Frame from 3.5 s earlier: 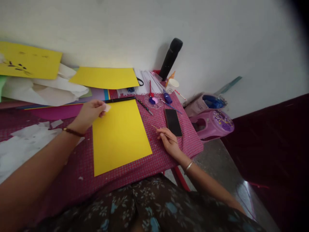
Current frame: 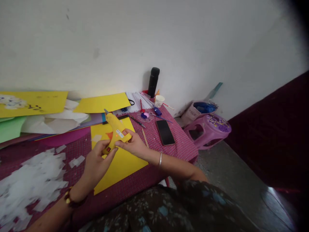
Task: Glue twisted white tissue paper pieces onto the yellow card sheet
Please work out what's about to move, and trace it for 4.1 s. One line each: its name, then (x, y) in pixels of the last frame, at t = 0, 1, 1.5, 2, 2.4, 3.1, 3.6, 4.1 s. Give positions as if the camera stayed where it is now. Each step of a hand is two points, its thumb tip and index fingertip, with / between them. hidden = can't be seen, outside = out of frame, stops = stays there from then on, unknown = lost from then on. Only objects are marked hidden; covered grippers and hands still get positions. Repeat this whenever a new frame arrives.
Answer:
yellow hot glue gun: (116, 128) hidden hidden (105, 127) (105, 127) (104, 126) (104, 129) (100, 139)
long translucent glue stick: hidden hidden hidden hidden hidden hidden (125, 103) (143, 125)
curved plain yellow card sheet: (103, 103) (103, 103) (103, 103) (96, 103) (95, 91) (99, 102) (102, 104) (102, 104)
right hand: (110, 148)/(121, 138) (150, 100)/(149, 100) (137, 103)/(137, 104) (120, 97)/(118, 103) (103, 95)/(101, 86) (108, 107)/(103, 105) (125, 103)/(123, 103) (144, 119)/(144, 127)

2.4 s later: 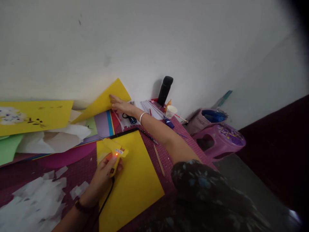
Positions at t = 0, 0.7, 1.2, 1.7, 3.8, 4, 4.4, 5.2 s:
yellow hot glue gun: (115, 150) (117, 149) (117, 151) (112, 162) (105, 169) (107, 171) (117, 170) (119, 169)
long translucent glue stick: hidden hidden (137, 117) (161, 149) (153, 163) (153, 163) (164, 170) (142, 178)
curved plain yellow card sheet: (104, 102) (107, 112) (110, 114) stops
left hand: (119, 154)/(121, 156) (121, 155)/(122, 163) (124, 160)/(121, 166) (115, 164)/(119, 166) (113, 175)/(118, 178) (123, 180)/(121, 185) (126, 182)/(128, 183) (126, 185)/(124, 194)
right hand: (111, 106)/(110, 96) (116, 118)/(110, 115) (137, 117)/(135, 118) (164, 142)/(162, 150) (149, 163)/(146, 167) (148, 161)/(145, 162) (145, 174)/(146, 172) (140, 181)/(145, 187)

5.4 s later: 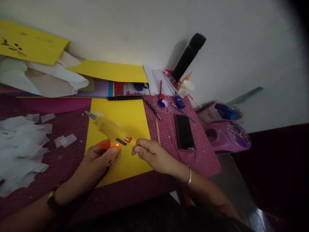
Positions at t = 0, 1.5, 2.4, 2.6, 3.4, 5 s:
yellow hot glue gun: (112, 131) (139, 124) (139, 120) stops
long translucent glue stick: (134, 145) (163, 170) (169, 158) (167, 157) (150, 124) (151, 128)
left hand: (118, 147)/(115, 160) (140, 138)/(137, 123) (140, 135)/(140, 129) (140, 136)/(141, 129) (139, 136)/(141, 129) (140, 136)/(143, 127)
right hand: (131, 148)/(135, 157) (145, 137)/(147, 146) (145, 130)/(150, 139) (147, 128)/(150, 137) (146, 125)/(150, 134) (146, 127)/(154, 137)

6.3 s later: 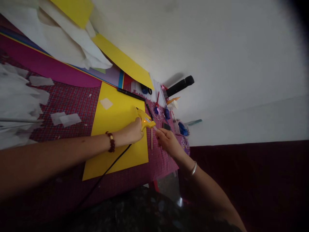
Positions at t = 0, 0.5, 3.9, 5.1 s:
long translucent glue stick: (156, 130) (157, 129) hidden (182, 142)
left hand: (140, 132)/(140, 127) (141, 132)/(141, 127) (132, 150)/(133, 154) (130, 148)/(131, 154)

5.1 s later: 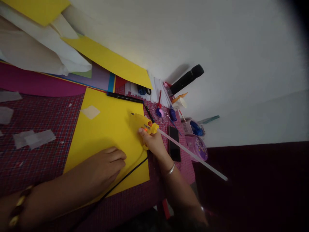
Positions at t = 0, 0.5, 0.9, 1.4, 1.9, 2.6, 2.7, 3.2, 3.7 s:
right hand: (137, 128)/(140, 127) (138, 124)/(143, 126) (138, 125)/(141, 130) (139, 125)/(142, 131) stops

